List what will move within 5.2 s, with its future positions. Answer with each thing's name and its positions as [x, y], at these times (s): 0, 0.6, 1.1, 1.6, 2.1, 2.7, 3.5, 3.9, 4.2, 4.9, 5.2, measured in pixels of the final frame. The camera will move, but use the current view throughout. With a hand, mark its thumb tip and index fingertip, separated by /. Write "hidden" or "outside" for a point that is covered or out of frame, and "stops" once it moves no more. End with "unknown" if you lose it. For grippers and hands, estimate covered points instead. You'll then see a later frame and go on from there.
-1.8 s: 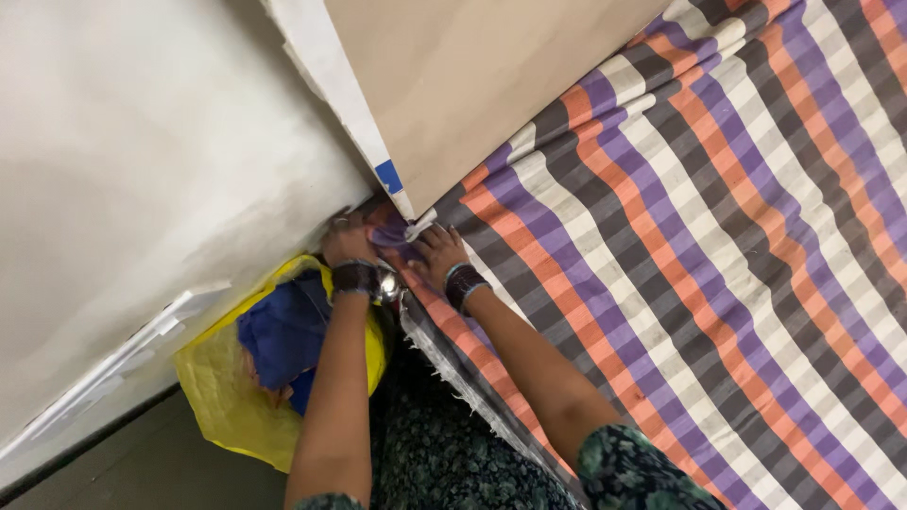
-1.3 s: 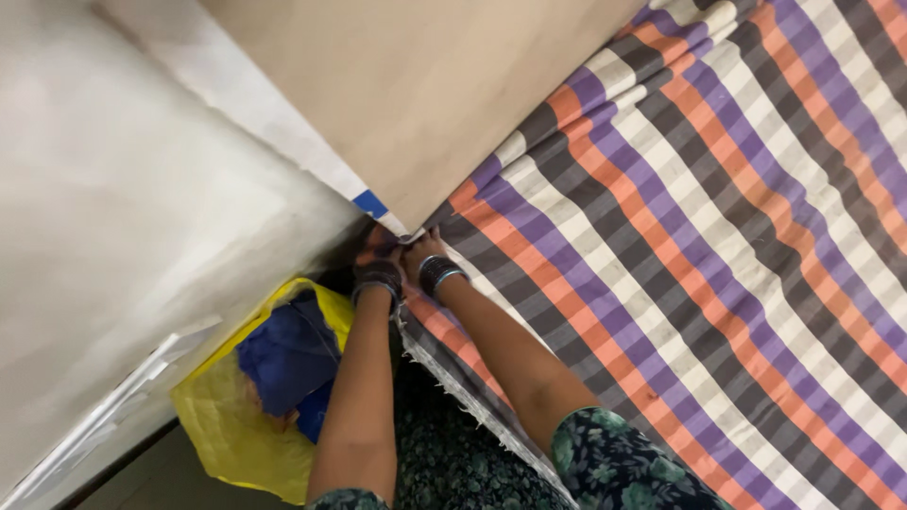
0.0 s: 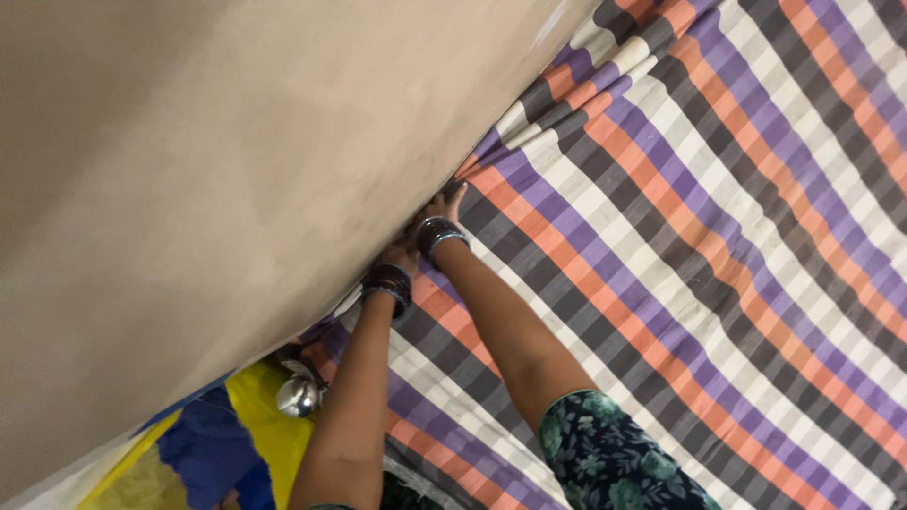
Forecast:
striped checkered bedsheet: [709, 262] [697, 261] [702, 241] [723, 223] [715, 215] [710, 222] [695, 208] [704, 204] [704, 216] [700, 216] [700, 209]
left hand: [417, 245]/[404, 223] [437, 264]/[402, 233] [498, 229]/[468, 169] [506, 214]/[472, 164] [527, 211]/[470, 151] [515, 191]/[477, 149] [503, 176]/[487, 164] [503, 171]/[484, 150] [505, 178]/[484, 154] stops
right hand: [411, 255]/[414, 214] [438, 196]/[439, 190] [487, 156]/[495, 128] [474, 155]/[486, 129] [479, 148]/[481, 129] [477, 146]/[482, 121] [509, 114]/[510, 110] [495, 146]/[501, 126] [481, 151]/[487, 133] [494, 137]/[497, 132] [551, 85]/[557, 55]

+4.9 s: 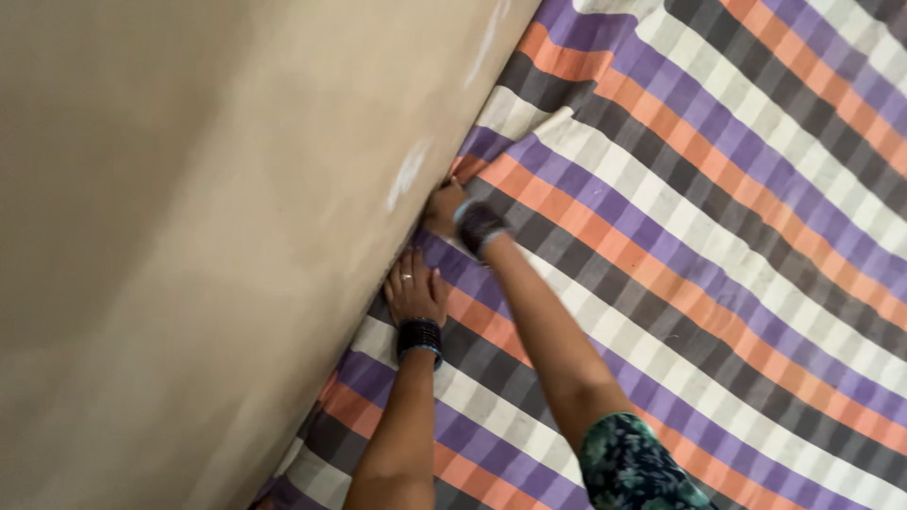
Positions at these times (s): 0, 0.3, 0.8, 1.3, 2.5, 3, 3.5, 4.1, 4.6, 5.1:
striped checkered bedsheet: [666, 276] [665, 272] [664, 249] [668, 258] [667, 285] [675, 290] [686, 280] [668, 262] [655, 260] [672, 268]
left hand: [436, 269]/[417, 248] [435, 271]/[414, 247] [436, 273]/[416, 250] [434, 272]/[414, 248] [433, 267]/[413, 245] [442, 258]/[397, 245] [456, 277]/[393, 250] [421, 312]/[360, 300] [428, 311]/[366, 300] [494, 216]/[475, 176]
right hand: [429, 214]/[434, 203] [479, 149]/[481, 113] [463, 129]/[475, 99] [441, 187]/[450, 154] [503, 217]/[529, 179] [523, 215]/[554, 183] stops

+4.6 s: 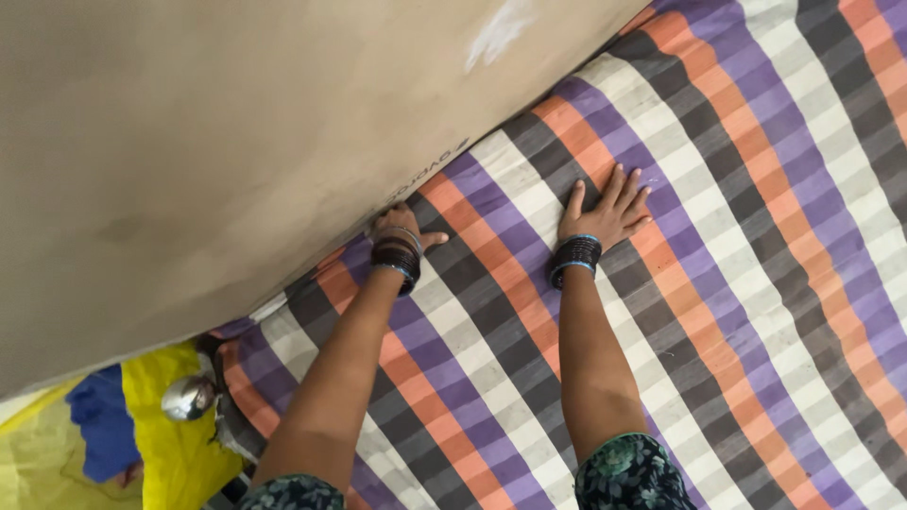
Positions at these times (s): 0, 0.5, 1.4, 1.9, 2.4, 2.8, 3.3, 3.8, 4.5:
striped checkered bedsheet: [687, 269] [700, 288] [768, 283] [780, 283] [763, 283] [743, 269] [750, 269] [754, 235] [731, 199]
left hand: [446, 239]/[394, 207] [544, 179]/[542, 133] [670, 54]/[632, 19] outside [704, 18]/outside [600, 144]/[608, 75] [603, 124]/[590, 65] stops
right hand: [579, 181]/[621, 164] [579, 183]/[623, 165] [584, 188]/[626, 171] [584, 189]/[629, 172] [583, 191]/[626, 172] [583, 188]/[626, 169] [586, 185]/[629, 168] [689, 35]/outside outside

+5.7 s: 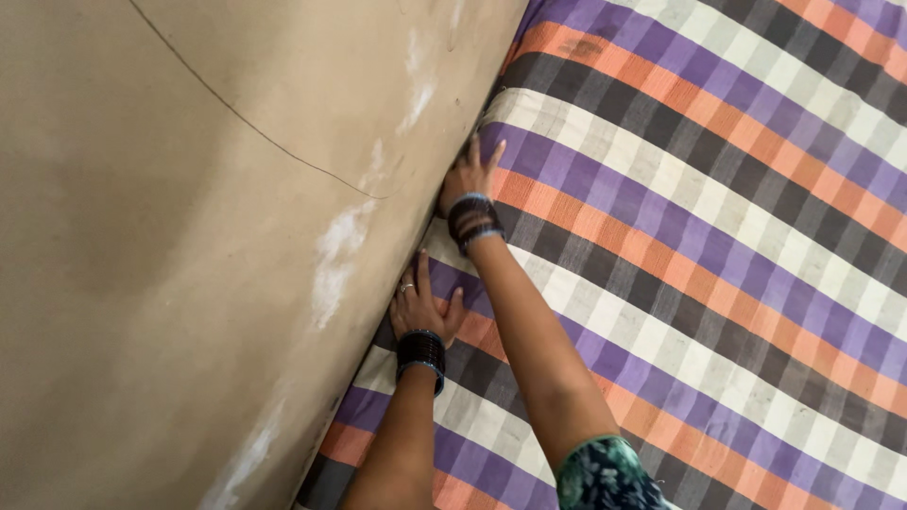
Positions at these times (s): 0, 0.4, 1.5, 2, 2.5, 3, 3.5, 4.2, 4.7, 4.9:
striped checkered bedsheet: [666, 326] [673, 324] [666, 387] [647, 445] outside outside outside outside outside outside
left hand: [460, 291]/[419, 247] [460, 290]/[419, 250] [463, 288]/[421, 254] [441, 380]/[401, 334] outside/[333, 492] outside outside outside outside outside
right hand: [446, 186]/[450, 159] [437, 204]/[443, 171] [490, 396]/[534, 366] [494, 390]/[536, 360] [467, 497]/[502, 462] outside outside outside outside outside

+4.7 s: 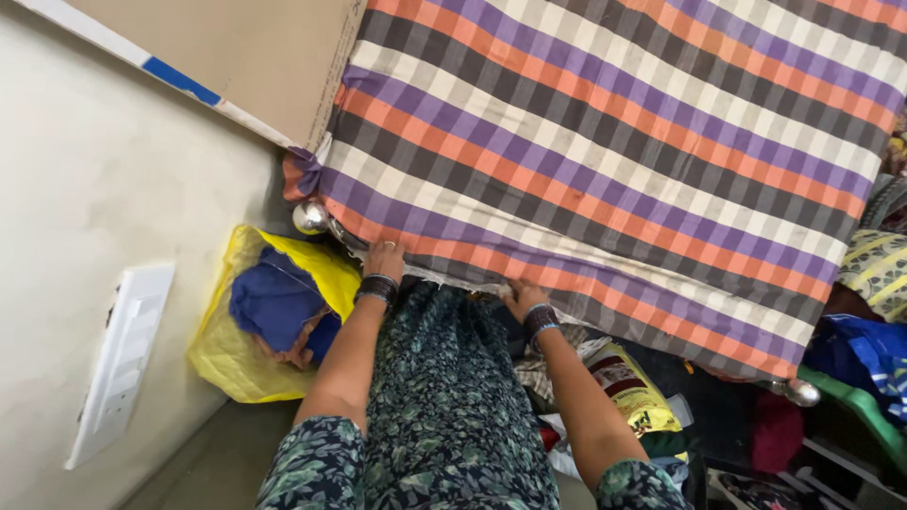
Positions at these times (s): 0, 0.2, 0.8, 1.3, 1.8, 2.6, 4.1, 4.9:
striped checkered bedsheet: [602, 127] [601, 130] [597, 151] [600, 165] [588, 175] [576, 161] [587, 175] [580, 178]
left hand: [399, 249]/[401, 243] [402, 254]/[401, 241] [395, 254]/[401, 242] [400, 244]/[401, 237] [456, 269]/[466, 264] [491, 302]/[506, 285] [530, 309]/[521, 290] [520, 306]/[522, 285]
right hand: [500, 293]/[508, 278] [490, 297]/[498, 278] [453, 293]/[463, 270] [476, 289]/[487, 277] [528, 302]/[530, 293] [580, 318]/[584, 302] [558, 324]/[571, 301] [571, 324]/[575, 301]

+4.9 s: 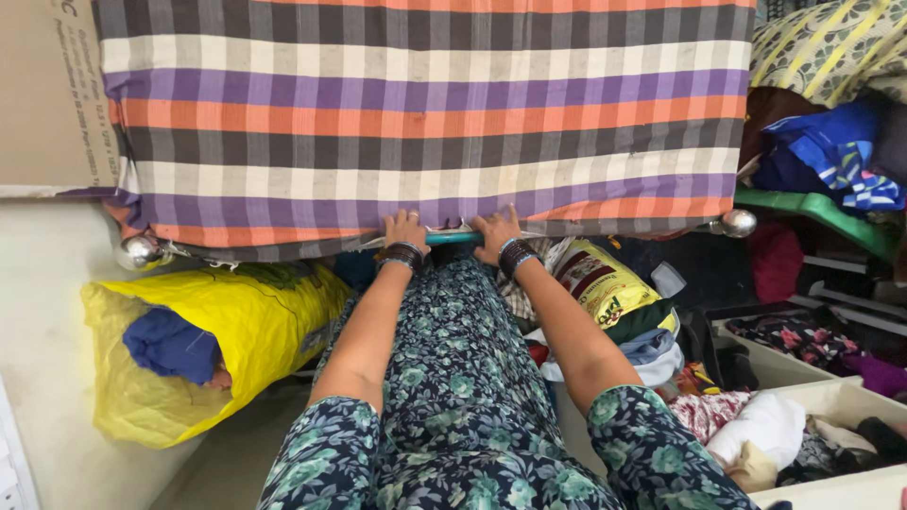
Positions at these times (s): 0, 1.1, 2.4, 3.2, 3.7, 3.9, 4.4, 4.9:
striped checkered bedsheet: [425, 92] [435, 70] [441, 74] [438, 86] [462, 107] [468, 125] [462, 127] [471, 117]
left hand: [426, 249]/[421, 228] [432, 248]/[426, 233] [413, 236]/[415, 241] [506, 255]/[515, 224] [525, 245]/[513, 232] [525, 250]/[513, 231] [519, 238]/[508, 230] [528, 242]/[526, 228]
right hand: [479, 247]/[476, 223] [481, 238]/[476, 222] [487, 236]/[483, 229] [570, 242]/[568, 229] [562, 237]/[555, 227] [564, 251]/[551, 230] [543, 237]/[534, 228] [582, 243]/[585, 232]

